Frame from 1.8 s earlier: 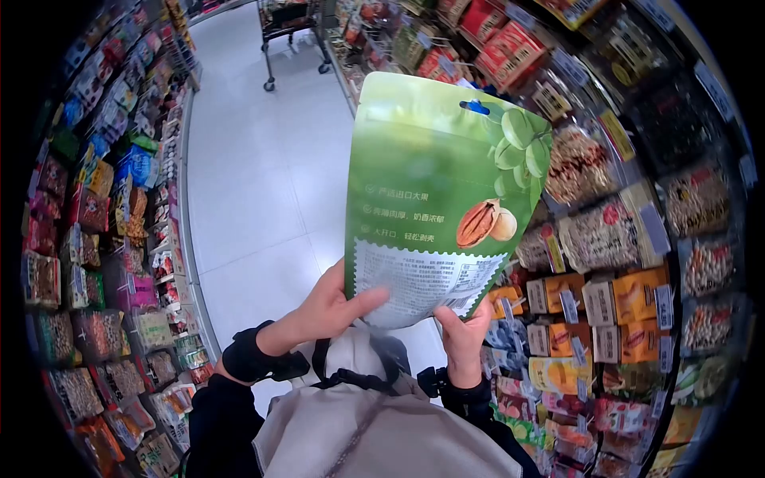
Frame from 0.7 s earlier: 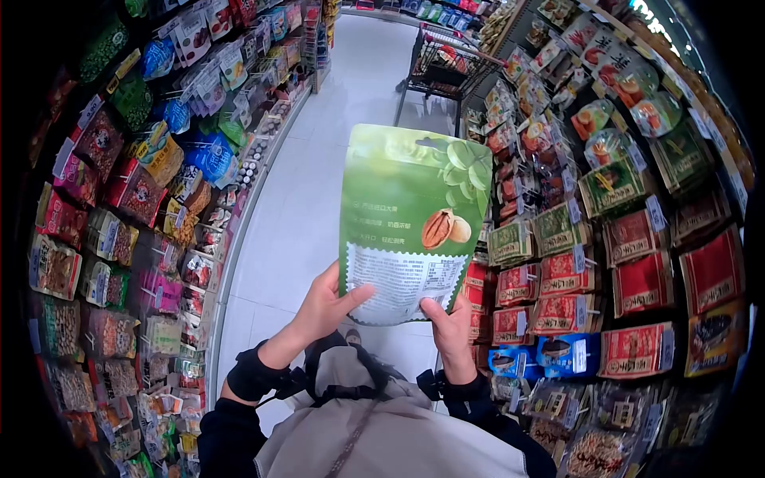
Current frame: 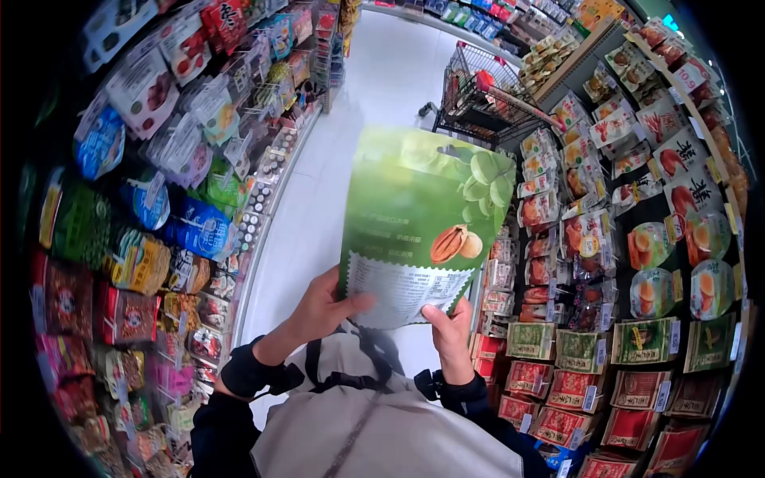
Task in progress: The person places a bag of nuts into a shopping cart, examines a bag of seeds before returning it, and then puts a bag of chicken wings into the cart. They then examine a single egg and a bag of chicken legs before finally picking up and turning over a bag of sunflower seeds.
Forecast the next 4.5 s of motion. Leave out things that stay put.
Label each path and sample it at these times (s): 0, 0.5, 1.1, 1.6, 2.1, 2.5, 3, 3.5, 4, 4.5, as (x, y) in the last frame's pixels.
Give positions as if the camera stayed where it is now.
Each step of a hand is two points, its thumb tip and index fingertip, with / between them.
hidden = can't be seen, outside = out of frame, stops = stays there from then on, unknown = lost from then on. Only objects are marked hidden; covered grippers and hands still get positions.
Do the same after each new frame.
green bag of pecans: (421, 227) (422, 120) (434, 57) (426, 27) (448, 21) (472, 20) (480, 38) (490, 33) (488, 68) (483, 81)
left hand: (370, 299)/(374, 271) (389, 124)/(392, 117) (414, 40)/(415, 41) (408, 7)/(411, 9) outside/(435, 3) outside/(461, 3) (472, 18)/(476, 21) (481, 24)/(482, 25) (482, 52)/(488, 55) (483, 63)/(487, 68)
right hand: (425, 308)/(425, 287) (425, 145)/(425, 135) (435, 59)/(435, 56) (424, 19)/(424, 20) (444, 9)/(445, 11) (468, 10)/(469, 12) (479, 27)/(482, 30) (471, 56)/(474, 61) stops

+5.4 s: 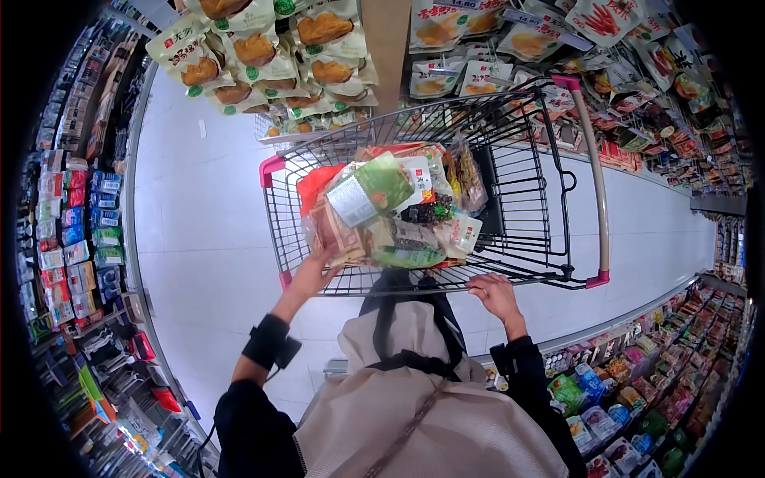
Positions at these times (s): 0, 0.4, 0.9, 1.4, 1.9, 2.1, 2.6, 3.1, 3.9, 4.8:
wire shopping cart with pink corners: (430, 197) (431, 196) (437, 195) (442, 192) (452, 182) (454, 175) stops
left hand: (339, 269)/(335, 254) (329, 300)/(335, 292) (332, 298)/(342, 290) (334, 301)/(343, 294) (335, 292)/(341, 283) (344, 288)/(338, 285) (542, 301)/(546, 282) (660, 308)/(666, 295) (700, 269)/(699, 261) (711, 254)/(710, 250)
right hand: (471, 292)/(471, 286) (472, 292)/(473, 284) (477, 292)/(478, 285) (479, 296)/(481, 291) (500, 294)/(498, 284) (553, 315)/(550, 305) (601, 349)/(594, 336) (641, 340)/(637, 327) (685, 315)/(682, 303) (703, 295)/(702, 286)

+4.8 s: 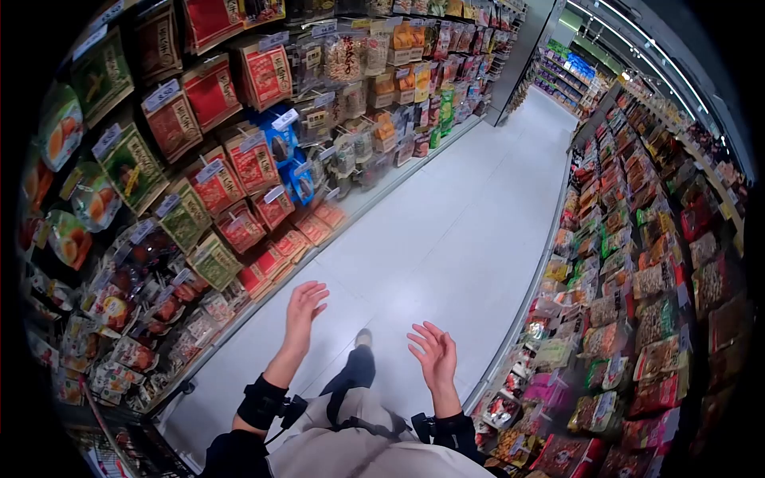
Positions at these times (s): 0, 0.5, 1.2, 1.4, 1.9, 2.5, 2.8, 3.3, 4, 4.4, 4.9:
left hand: (314, 294)/(316, 283) (385, 168)/(384, 164) (443, 127)/(439, 126) (437, 125)/(432, 125) (402, 107)/(398, 108) (396, 94)/(392, 95) (403, 92)/(398, 94) (409, 98)/(405, 100) (410, 105)/(406, 108) unknown
right hand: (447, 334)/(426, 324) (472, 207)/(453, 205) (490, 147)/(477, 150) (481, 142)/(470, 146) (460, 114)/(450, 118) (427, 100)/(420, 105) (402, 89)/(396, 94) (363, 93)/(362, 92) (374, 87)/(372, 90) (375, 88)/(374, 90) (381, 106)/(379, 107)

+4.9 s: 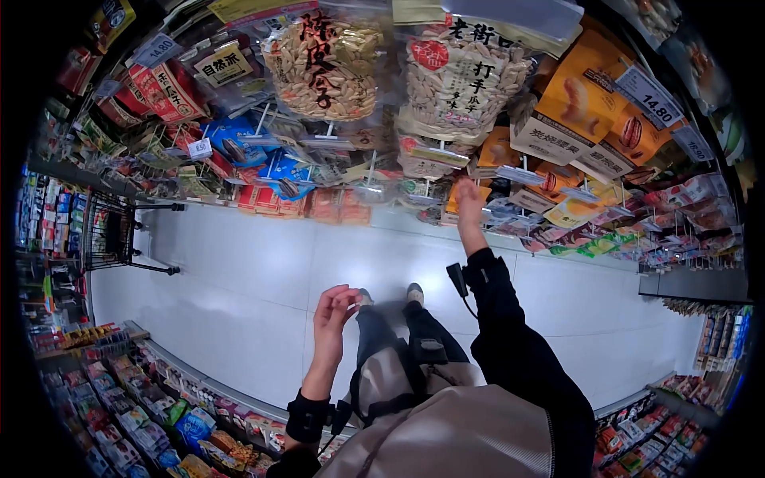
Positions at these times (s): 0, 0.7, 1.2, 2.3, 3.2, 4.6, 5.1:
left hand: (344, 299)/(347, 288) (290, 282)/(296, 274) (277, 278)/(284, 270) (262, 288)/(270, 281) (316, 178)/(320, 153) (435, 52)/(428, 37) (436, 53)/(428, 40)
right hand: (459, 182)/(459, 179) (376, 129)/(402, 124) (389, 126)/(394, 118) (376, 148)/(379, 144) (512, 172)/(518, 160) (568, 47)/(563, 35) (542, 31)/(532, 20)

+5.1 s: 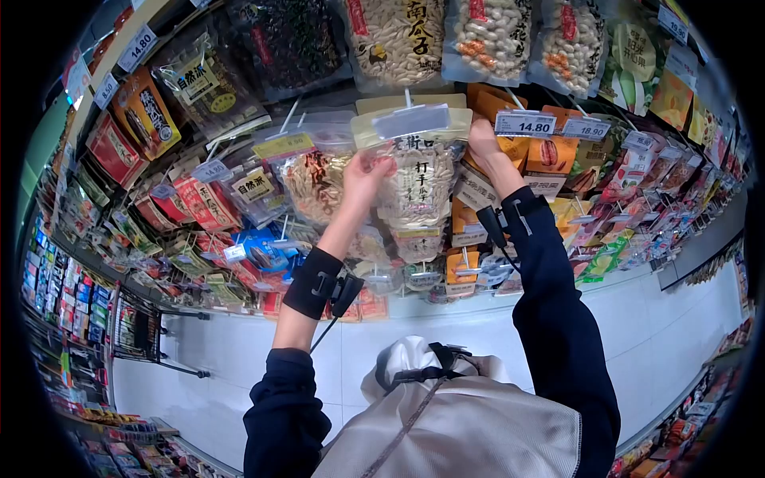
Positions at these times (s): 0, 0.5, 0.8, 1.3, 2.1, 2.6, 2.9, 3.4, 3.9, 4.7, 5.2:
clear snack bag with cream label: (253, 188) (253, 188) (253, 188) (253, 188) (253, 188) (253, 188) (253, 188) (254, 187) (245, 195) (231, 201) (233, 202)
left hand: (388, 161)/(383, 153) (387, 160)/(381, 150) (388, 161)/(382, 153) (389, 161)/(381, 152) (392, 164)/(383, 160) (296, 213)/(291, 205) (230, 205)/(219, 198) (242, 193)/(240, 188) (233, 192)/(232, 183) (219, 196)/(219, 184) (219, 196)/(221, 183)
right hand: (453, 116)/(446, 110) (472, 85)/(461, 79) (461, 83)/(450, 78) (454, 89)/(439, 87) (499, 163)/(487, 155) (411, 235)/(401, 236) (356, 239)/(349, 241) (261, 203)/(260, 188) unknown

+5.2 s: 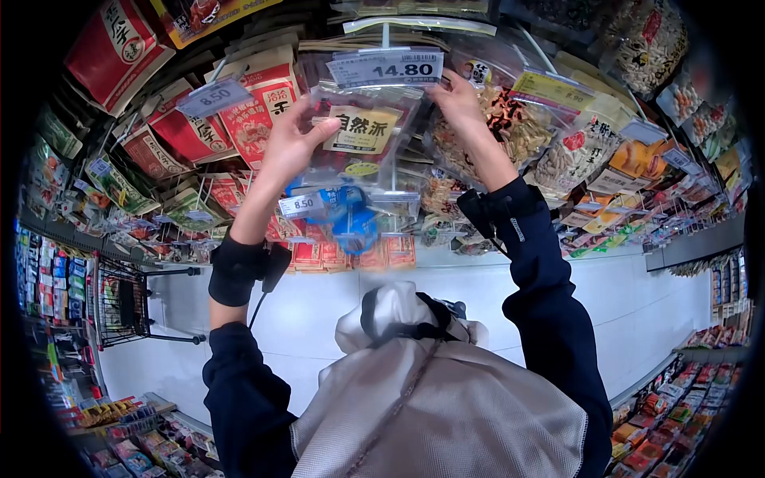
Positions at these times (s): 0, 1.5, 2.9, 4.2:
clear snack bag with cream label: (361, 133) (391, 124) (388, 125) (394, 108)
left hand: (339, 120)/(333, 98) (340, 17)/(330, 9) (327, 18)/(318, 11) (331, 158)/(298, 125)
right hand: (418, 79)/(423, 67) (414, 94)/(417, 71) (415, 98)/(420, 70) (536, 167)/(515, 142)

